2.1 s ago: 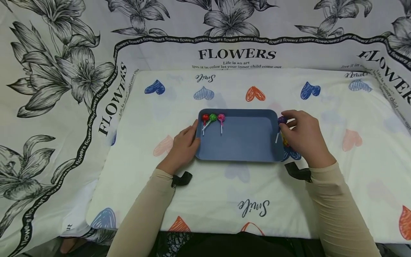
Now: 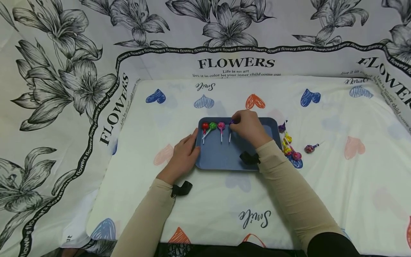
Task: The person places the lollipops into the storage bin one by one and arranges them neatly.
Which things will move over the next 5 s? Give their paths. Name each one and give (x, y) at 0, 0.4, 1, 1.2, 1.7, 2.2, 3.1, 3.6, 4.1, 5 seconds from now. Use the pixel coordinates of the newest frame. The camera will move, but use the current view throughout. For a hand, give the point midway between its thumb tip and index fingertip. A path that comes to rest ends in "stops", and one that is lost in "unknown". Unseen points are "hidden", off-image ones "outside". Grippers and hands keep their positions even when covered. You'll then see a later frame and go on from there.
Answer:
right hand: (227, 122) (226, 125) (225, 126) (224, 126) (224, 127) (228, 126) (251, 123) (263, 121) (274, 124) (301, 134)

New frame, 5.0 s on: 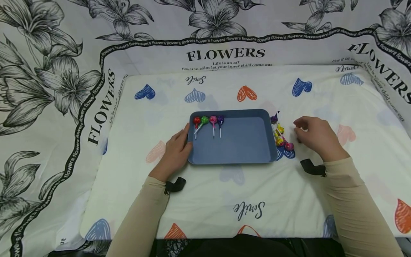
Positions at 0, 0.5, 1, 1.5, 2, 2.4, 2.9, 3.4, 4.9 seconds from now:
purple and red lollipop: hidden hidden (305, 143) (303, 142) (300, 140) (298, 134) (287, 125) (272, 122) (232, 120)
right hand: (292, 126) (293, 142) (299, 144) (295, 144) (294, 144) (290, 135) (281, 125) (265, 120) (228, 116)

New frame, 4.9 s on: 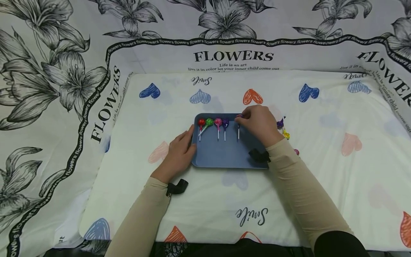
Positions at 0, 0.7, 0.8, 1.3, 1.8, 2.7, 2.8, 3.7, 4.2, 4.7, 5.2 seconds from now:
right hand: (234, 119) (231, 122) (231, 122) (229, 123) (230, 124) (237, 122) (239, 123) (265, 123) (279, 122) (282, 130) (279, 136)

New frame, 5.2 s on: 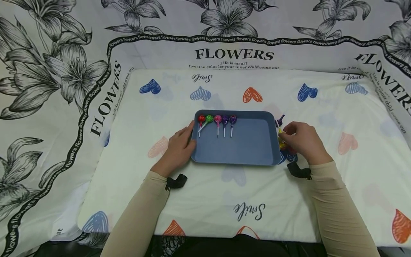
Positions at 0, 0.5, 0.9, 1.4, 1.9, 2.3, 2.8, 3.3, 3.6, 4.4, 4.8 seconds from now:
yellow lollipop: (281, 131) (283, 135) (288, 132) (292, 122) (279, 122) (266, 120) (256, 119) (248, 119) (244, 121) (240, 122) (240, 123)
right hand: (278, 134) (280, 139) (285, 133) (287, 119) (276, 120) (263, 116) (253, 115) (245, 116) (241, 118) (238, 120) (238, 122)

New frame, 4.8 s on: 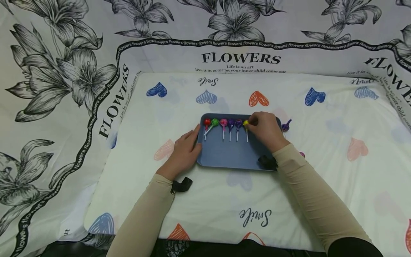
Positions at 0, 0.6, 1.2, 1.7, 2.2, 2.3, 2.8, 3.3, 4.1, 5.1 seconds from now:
right hand: (244, 125) (244, 126) (250, 124) (257, 123) (268, 125) (269, 126) (276, 129) (286, 136) (293, 148) (297, 153)

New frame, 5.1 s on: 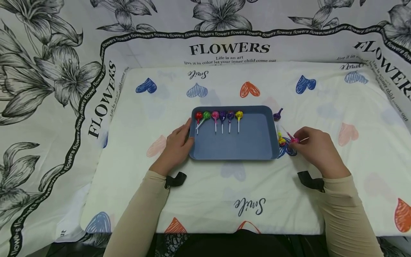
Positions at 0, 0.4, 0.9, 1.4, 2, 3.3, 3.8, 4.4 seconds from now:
pink lollipop: (293, 139) (298, 129) (291, 119) (280, 113) (263, 112) (246, 119) stops
right hand: (288, 143) (293, 130) (288, 120) (279, 111) (259, 109) (243, 115) (240, 116) (246, 115)

